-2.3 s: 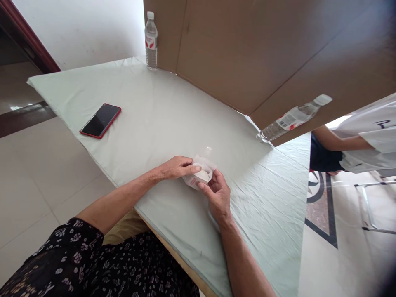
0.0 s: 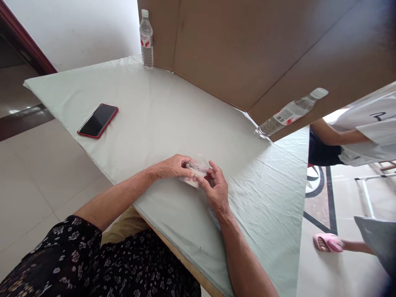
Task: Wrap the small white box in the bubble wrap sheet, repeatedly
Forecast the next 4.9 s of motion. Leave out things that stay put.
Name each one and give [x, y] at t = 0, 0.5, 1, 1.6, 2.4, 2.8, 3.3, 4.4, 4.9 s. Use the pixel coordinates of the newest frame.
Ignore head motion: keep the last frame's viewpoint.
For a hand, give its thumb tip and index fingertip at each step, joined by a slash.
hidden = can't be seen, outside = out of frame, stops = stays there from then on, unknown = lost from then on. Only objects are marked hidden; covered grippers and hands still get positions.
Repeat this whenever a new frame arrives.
small white box with red logo: [194, 177] [193, 175] [192, 167] [190, 164] [191, 164] stops
translucent bubble wrap sheet: [196, 172] [195, 171] [192, 164] [189, 165] [190, 164] [191, 163] stops
left hand: [194, 177]/[202, 171] [194, 176]/[199, 171] [193, 163]/[195, 162] [188, 160]/[191, 156] [188, 158]/[192, 157] [189, 158]/[192, 151] [186, 169]/[194, 144] stops
right hand: [199, 176]/[208, 160] [202, 161]/[200, 157] [196, 154]/[195, 157] [195, 159]/[192, 158] [194, 168]/[202, 149] [191, 169]/[199, 150] [191, 169]/[200, 149] [191, 168]/[198, 152] [190, 168]/[198, 152]

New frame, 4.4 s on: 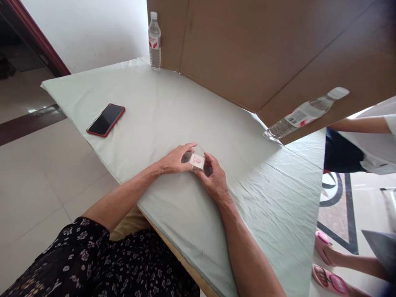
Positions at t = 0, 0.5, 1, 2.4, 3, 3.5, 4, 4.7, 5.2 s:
small white box with red logo: [197, 163] [197, 163] [196, 163] [202, 172] [205, 169] hidden hidden [205, 166] [205, 166]
translucent bubble wrap sheet: [197, 163] [197, 163] [197, 164] [204, 170] [205, 167] [210, 170] [207, 166] [215, 155] [213, 155]
left hand: [191, 166]/[197, 144] [190, 167]/[198, 146] [188, 169]/[198, 147] [196, 179]/[207, 152] [198, 177]/[206, 150] [200, 177]/[204, 168] [200, 169]/[206, 152] [184, 152]/[184, 153] [199, 165]/[205, 148]
right hand: [195, 169]/[203, 153] [194, 169]/[202, 153] [198, 169]/[204, 154] [228, 158]/[224, 158] [217, 158]/[212, 161] [228, 155]/[225, 159] [213, 161]/[219, 156] [229, 160]/[227, 161] [225, 158]/[227, 152]

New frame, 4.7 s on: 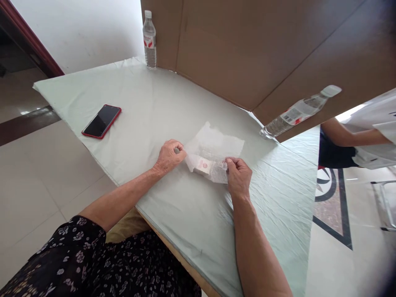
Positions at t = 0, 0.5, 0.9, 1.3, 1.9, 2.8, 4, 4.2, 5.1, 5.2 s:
small white box with red logo: [204, 167] [204, 167] [204, 167] [204, 167] [232, 157] [246, 163] [246, 163] [246, 162] [201, 164] [201, 164]
translucent bubble wrap sheet: [213, 154] [210, 155] [207, 155] [205, 165] [202, 165] stops
left hand: [182, 152]/[182, 154] [197, 165]/[202, 148] [191, 152]/[194, 143] [191, 162]/[195, 162] [191, 182]/[195, 159] [191, 185]/[193, 154] [190, 173]/[194, 151] [187, 175]/[194, 152] stops
right hand: [227, 159]/[225, 160] [223, 157]/[224, 151] [215, 174]/[209, 170] [203, 188]/[203, 194] [228, 163]/[235, 153] [195, 174]/[205, 155] [236, 161]/[248, 151] [239, 166]/[254, 156] [203, 172]/[204, 154] [203, 172]/[203, 154]

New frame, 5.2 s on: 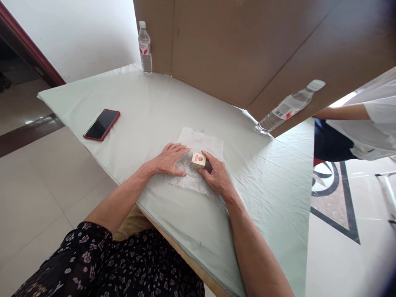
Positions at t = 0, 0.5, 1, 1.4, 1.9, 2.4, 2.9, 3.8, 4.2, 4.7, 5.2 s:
translucent bubble wrap sheet: [198, 161] [198, 161] [198, 155] [200, 149] [199, 153] [198, 153] [197, 153] [197, 153] [193, 152] [197, 152] [202, 150]
left hand: [184, 175]/[190, 150] [185, 170]/[191, 151] [189, 165]/[193, 158] [194, 158]/[191, 158] [194, 160]/[190, 162] [191, 159]/[188, 161] [191, 160]/[188, 162] [177, 158]/[183, 151] [171, 155]/[171, 149] [178, 160]/[173, 157] [185, 160]/[181, 157]
right hand: [200, 169]/[200, 152] [204, 168]/[206, 153] [202, 179]/[197, 180] [205, 156]/[205, 159] [202, 161]/[202, 164] [201, 161]/[201, 163] [202, 161]/[200, 162] [193, 168]/[187, 163] [192, 167]/[188, 165] [192, 167]/[188, 166] [191, 167]/[188, 161]

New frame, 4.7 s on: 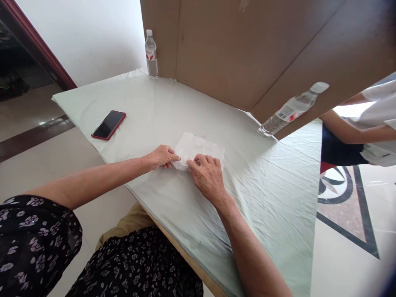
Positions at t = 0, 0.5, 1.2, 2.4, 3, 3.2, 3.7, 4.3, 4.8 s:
translucent bubble wrap sheet: [198, 152] [203, 150] [208, 154] [207, 156] [200, 151] stops
left hand: [180, 160]/[175, 157] [187, 159]/[183, 156] [192, 165]/[195, 167] [194, 166]/[196, 166] [193, 166]/[199, 156] [197, 164]/[199, 154] [195, 165]/[201, 153] [195, 166]/[202, 164] [194, 165]/[198, 155]
right hand: [193, 166]/[190, 166] [192, 167]/[189, 160] [204, 171]/[196, 169] [207, 164]/[220, 151] [201, 166]/[202, 151] [205, 171]/[201, 152] [208, 156]/[210, 145] [205, 146]/[209, 146] [200, 144]/[201, 146]

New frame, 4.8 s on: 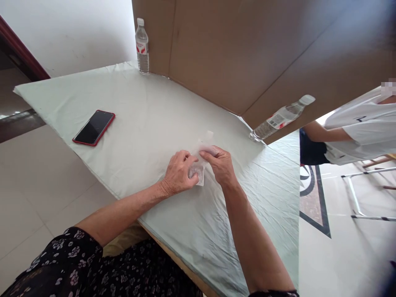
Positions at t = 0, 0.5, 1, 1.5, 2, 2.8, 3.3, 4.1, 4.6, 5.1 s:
translucent bubble wrap sheet: [200, 161] [200, 180] [193, 180] [194, 172] [193, 171] [194, 171] [193, 172] [189, 174] [191, 173] [194, 171]
left hand: [193, 173]/[197, 162] [195, 175]/[194, 171] [193, 181]/[196, 172] [193, 165]/[187, 171] [192, 178]/[194, 156] [193, 173]/[193, 156] [193, 174]/[195, 156] [191, 163]/[194, 160] [193, 165]/[194, 160] [188, 167]/[195, 157]
right hand: [201, 152]/[201, 154] [202, 181]/[192, 175] [199, 185]/[190, 177] [192, 179]/[200, 155] [194, 180]/[198, 165] [197, 175]/[203, 159] [200, 160]/[199, 155] [195, 179]/[191, 172] [189, 180]/[195, 160] [193, 178]/[200, 160]

